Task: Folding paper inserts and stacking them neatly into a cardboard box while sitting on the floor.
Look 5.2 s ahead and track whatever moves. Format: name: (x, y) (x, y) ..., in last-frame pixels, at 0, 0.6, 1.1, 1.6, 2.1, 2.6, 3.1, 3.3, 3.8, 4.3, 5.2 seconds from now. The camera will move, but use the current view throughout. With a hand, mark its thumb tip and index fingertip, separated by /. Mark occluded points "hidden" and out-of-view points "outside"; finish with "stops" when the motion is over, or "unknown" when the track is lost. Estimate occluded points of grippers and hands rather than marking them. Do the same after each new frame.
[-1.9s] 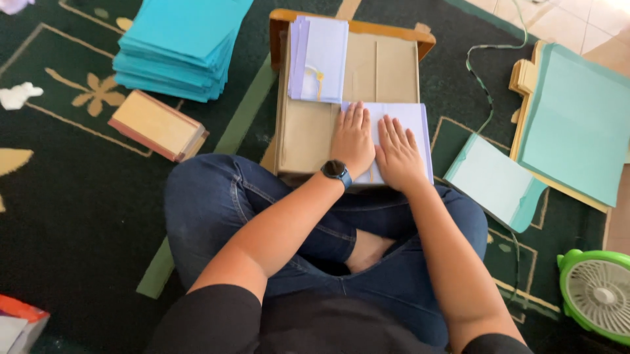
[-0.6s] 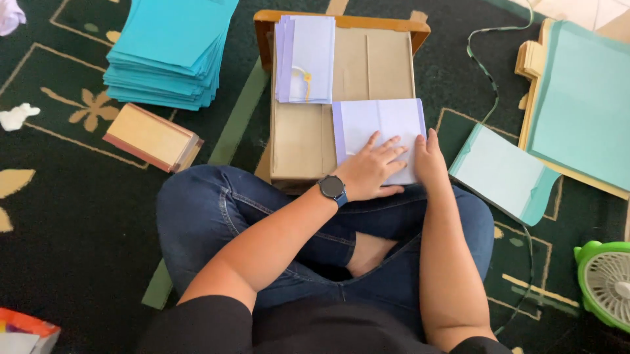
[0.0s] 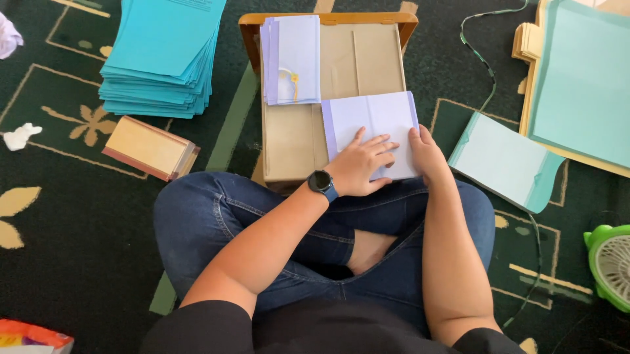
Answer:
lavender paper insert: (351, 136) (349, 129) (302, 46) (298, 58) stops
lavender paper insert: hidden (378, 137) (378, 137) (378, 137) (375, 131) (369, 136) (364, 133) (361, 135) (341, 141) (339, 144) (345, 145)
left hand: (391, 182)/(385, 166) (355, 148)/(363, 141) (303, 73)/(318, 54) (366, 126)/(370, 108) (387, 149)/(378, 133) (383, 128)/(378, 135) (360, 137)/(366, 118) (357, 140)/(360, 107) (357, 136)/(355, 113) (355, 138)/(346, 110) (346, 139)/(343, 109)
right hand: (412, 127)/(415, 126) (413, 129)/(412, 130) (416, 131)/(414, 130) (415, 129)/(414, 132) (433, 127)/(422, 123) (411, 136)/(395, 140) (448, 127)/(435, 123) (397, 144)/(392, 126) (380, 153)/(363, 130) (360, 140)/(363, 112) (377, 146)/(403, 121)

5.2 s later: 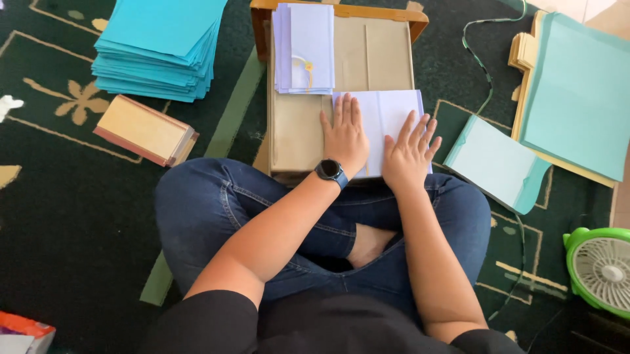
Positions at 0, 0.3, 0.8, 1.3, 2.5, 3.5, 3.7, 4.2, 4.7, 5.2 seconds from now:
lavender paper insert: (358, 134) (360, 132) (362, 130) (370, 70) (308, 41) stops
lavender paper insert: hidden hidden hidden (383, 133) (378, 128) (382, 132) (374, 123) (359, 130) (351, 131) (352, 130)
left hand: (356, 129)/(355, 99) (357, 129)/(358, 100) (377, 185)/(396, 156) (338, 78)/(349, 56) (395, 141)/(385, 112) (402, 116)/(394, 126) (379, 119)/(380, 129) (364, 124)/(373, 96) (360, 126)/(358, 97) (360, 125)/(358, 95)
right hand: (387, 138)/(413, 115) (387, 146)/(411, 124) (421, 136)/(439, 125) (425, 137)/(433, 130) (421, 140)/(429, 135) (432, 136)/(410, 132) (462, 130)/(453, 118) (390, 156)/(374, 135) (381, 124)/(371, 93) (380, 128)/(370, 100)

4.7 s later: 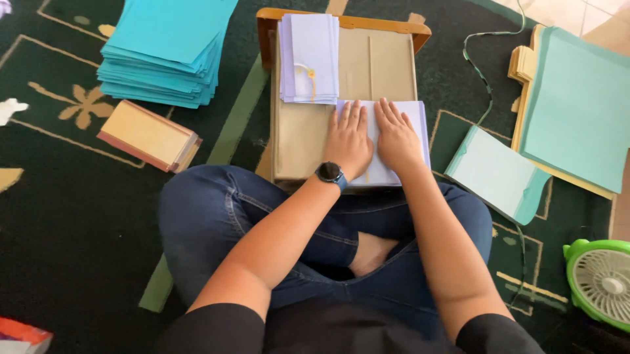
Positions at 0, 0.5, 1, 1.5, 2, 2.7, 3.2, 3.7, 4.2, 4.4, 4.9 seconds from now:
lavender paper insert: (356, 142) (357, 140) (354, 140) (352, 136) (358, 136) (313, 56) stops
stack of unfolded lavender sheets: (383, 143) (383, 143) (383, 143) (365, 139) (369, 140) (377, 145) (376, 146) (377, 143) (378, 147) (379, 145) (387, 147)
left hand: (366, 137)/(365, 108) (365, 136)/(364, 106) (362, 136)/(363, 107) (385, 191)/(388, 165) (387, 189)/(389, 162) (327, 93)/(331, 79) (395, 157)/(397, 137) (394, 162)/(389, 137) (402, 146)/(393, 152) (401, 143)/(393, 151) (373, 149)/(376, 120)
right hand: (386, 135)/(377, 104) (385, 139)/(376, 111) (386, 153)/(401, 126) (404, 148)/(417, 134) (409, 147)/(420, 135) (416, 150)/(422, 141) (413, 152)/(420, 144) (417, 158)/(424, 153) (448, 145)/(423, 147) (445, 146)/(421, 148) (463, 143)/(456, 132)

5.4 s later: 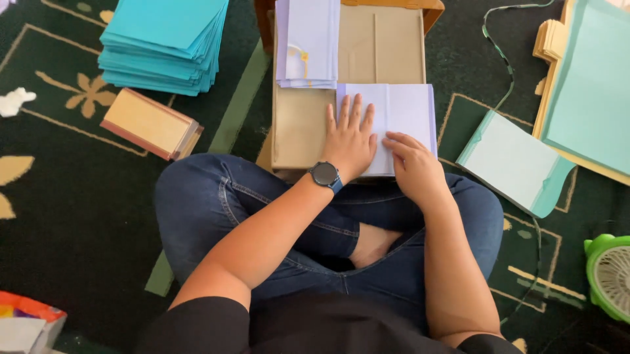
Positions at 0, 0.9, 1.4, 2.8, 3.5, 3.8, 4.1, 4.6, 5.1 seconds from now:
lavender paper insert: (366, 129) (357, 130) (363, 131) (370, 94) (319, 40) (322, 31) hidden hidden hidden
stack of folded lavender inserts: (307, 41) (307, 41) (307, 41) (307, 41) (321, 46) (325, 39) (343, 35) (409, 103) (423, 107)
left hand: (372, 136)/(371, 105) (369, 135)/(360, 101) (365, 132)/(359, 101) (370, 110)/(391, 86) (328, 67)/(330, 62) (312, 57)/(321, 52) (317, 44)/(289, 33) (401, 116)/(383, 73) (401, 122)/(399, 97)
right hand: (398, 156)/(382, 143) (375, 135)/(383, 104) (376, 144)/(384, 115) (466, 122)/(471, 105) (346, 39)/(344, 54) (340, 45)/(346, 58) (350, 50)/(361, 32) (398, 141)/(436, 101) (411, 138)/(431, 105)

